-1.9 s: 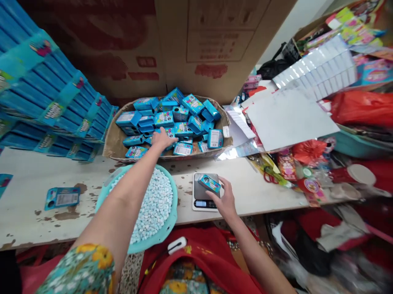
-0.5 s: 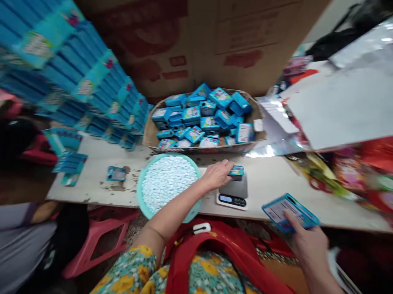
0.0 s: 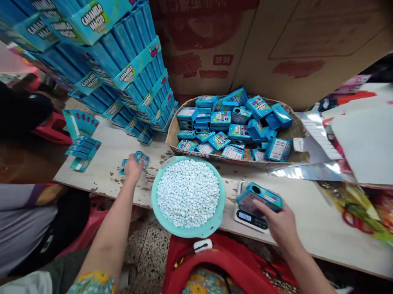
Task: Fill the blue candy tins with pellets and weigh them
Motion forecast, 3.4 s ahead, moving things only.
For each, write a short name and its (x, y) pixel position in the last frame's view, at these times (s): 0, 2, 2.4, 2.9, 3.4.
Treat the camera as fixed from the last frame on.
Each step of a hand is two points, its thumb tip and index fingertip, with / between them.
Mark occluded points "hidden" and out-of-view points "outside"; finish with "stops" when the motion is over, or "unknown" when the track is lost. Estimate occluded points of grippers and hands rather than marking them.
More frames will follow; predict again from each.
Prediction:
blue candy tin: (260, 198) (318, 233) (317, 232) (320, 251) (320, 251)
white ribbed power bank: (203, 245) (203, 245) (203, 245) (207, 273) hidden
left hand: (143, 160)/(135, 154) (167, 231)/(167, 224) (188, 259)/(190, 255) outside outside
right hand: (254, 201)/(261, 194) (305, 228)/(330, 227) (322, 243)/(369, 247) (207, 290)/(204, 278) outside

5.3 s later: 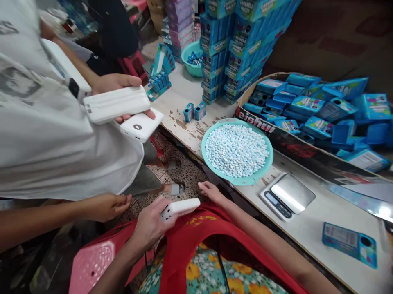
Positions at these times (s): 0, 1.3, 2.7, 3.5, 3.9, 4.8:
white ribbed power bank: (181, 208) (154, 188) (230, 155) (189, 131) stops
left hand: (175, 212)/(174, 209) (115, 232)/(118, 220) (215, 159)/(220, 161) (189, 141)/(180, 131) (188, 141)/(180, 130) (188, 138)/(181, 132)

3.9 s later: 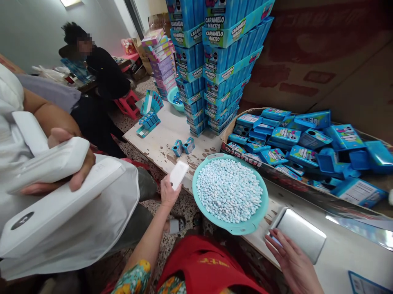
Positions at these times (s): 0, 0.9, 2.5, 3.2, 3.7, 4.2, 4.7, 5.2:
white power bank with round display: (61, 206) (61, 206) (61, 206) (133, 225) (181, 238) (182, 237) (186, 242) (189, 246)
left hand: (179, 184)/(169, 173) (179, 180)/(172, 173) (170, 174)/(175, 179) (185, 183)/(185, 184) (144, 276)/(140, 276) (177, 266)/(176, 259) (177, 271)/(168, 293) (192, 274)/(183, 242)
right hand: (278, 233)/(274, 232) (274, 230)/(270, 229) (275, 232)/(272, 232) (244, 219)/(243, 212) (189, 210)/(184, 222) (189, 216)/(189, 220) (194, 221)/(192, 215) (191, 226)/(189, 219)

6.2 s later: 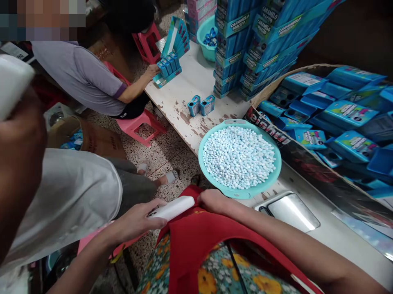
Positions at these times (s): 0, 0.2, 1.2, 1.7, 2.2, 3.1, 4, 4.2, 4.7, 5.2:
blue candy tin: (336, 268) (336, 268) (336, 268) (336, 268) (336, 268) (346, 239) (254, 165) (256, 161) (256, 159) (258, 164)
white power bank with round display: (173, 208) (174, 205) (188, 199) (196, 201) (204, 185) stops
left hand: (165, 221)/(169, 209) (166, 219)/(171, 210) (198, 201)/(188, 205) (211, 204)/(203, 200) (215, 188)/(209, 186) (262, 154)/(258, 154) (295, 126)/(282, 136) (298, 126)/(286, 132) (302, 115)/(290, 124) (308, 117)/(297, 127)
right hand: (201, 205)/(199, 207) (200, 200)/(199, 198) (195, 196)/(194, 193) (208, 205)/(203, 199) (213, 199)/(208, 194) (362, 244)/(390, 256) (261, 165)/(275, 158) (264, 162)/(278, 156) (268, 156)/(281, 150) (270, 159)/(283, 151)

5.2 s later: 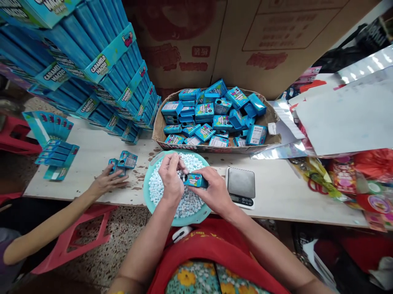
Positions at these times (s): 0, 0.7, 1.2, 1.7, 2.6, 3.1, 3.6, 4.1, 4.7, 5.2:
blue candy tin: (195, 180) (213, 180) (207, 181) (190, 183) (191, 179) (193, 180) (199, 178) (207, 182) (190, 182) (199, 181)
left hand: (177, 153)/(180, 159) (195, 168)/(190, 160) (184, 164)/(182, 167) (173, 162)/(174, 164) (175, 157)/(177, 163) (174, 156)/(177, 163) (163, 159)/(168, 158) (188, 168)/(186, 173) (171, 157)/(174, 168) (168, 154)/(172, 165)
right hand: (190, 185)/(191, 174) (213, 185)/(216, 175) (206, 187)/(210, 177) (185, 192)/(189, 178) (187, 186)/(189, 174) (189, 186)/(191, 175) (199, 186)/(203, 174) (207, 190)/(211, 178) (189, 188)/(190, 176) (199, 186)/(203, 173)

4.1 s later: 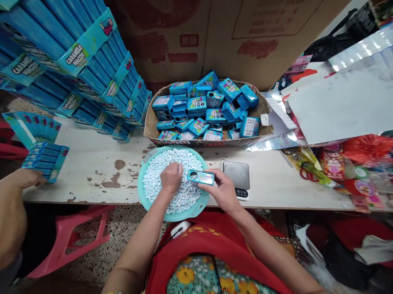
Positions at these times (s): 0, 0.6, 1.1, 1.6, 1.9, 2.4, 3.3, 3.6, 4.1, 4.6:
blue candy tin: (201, 177) (184, 178) (192, 176) (194, 174) (237, 166) (243, 170) stops
blue candy tin: (198, 127) (198, 127) (198, 127) (198, 127) (199, 124) (199, 124) (209, 196) (202, 201) (193, 184) (183, 182)
left hand: (181, 164)/(179, 170) (161, 154)/(165, 164) (158, 150)/(163, 162) (168, 157)/(169, 159) (202, 131)/(196, 123) (205, 132)/(202, 117) (167, 172)/(161, 163) (176, 169)/(170, 164) (164, 164)/(163, 167) (162, 160)/(165, 167)
right hand: (199, 185)/(203, 172) (181, 184)/(182, 172) (191, 181)/(194, 168) (198, 176)/(200, 163) (241, 167)/(245, 160) (254, 173)/(272, 162) (223, 183)/(205, 177) (209, 184)/(201, 182) (190, 191)/(194, 182) (179, 189)/(181, 179)

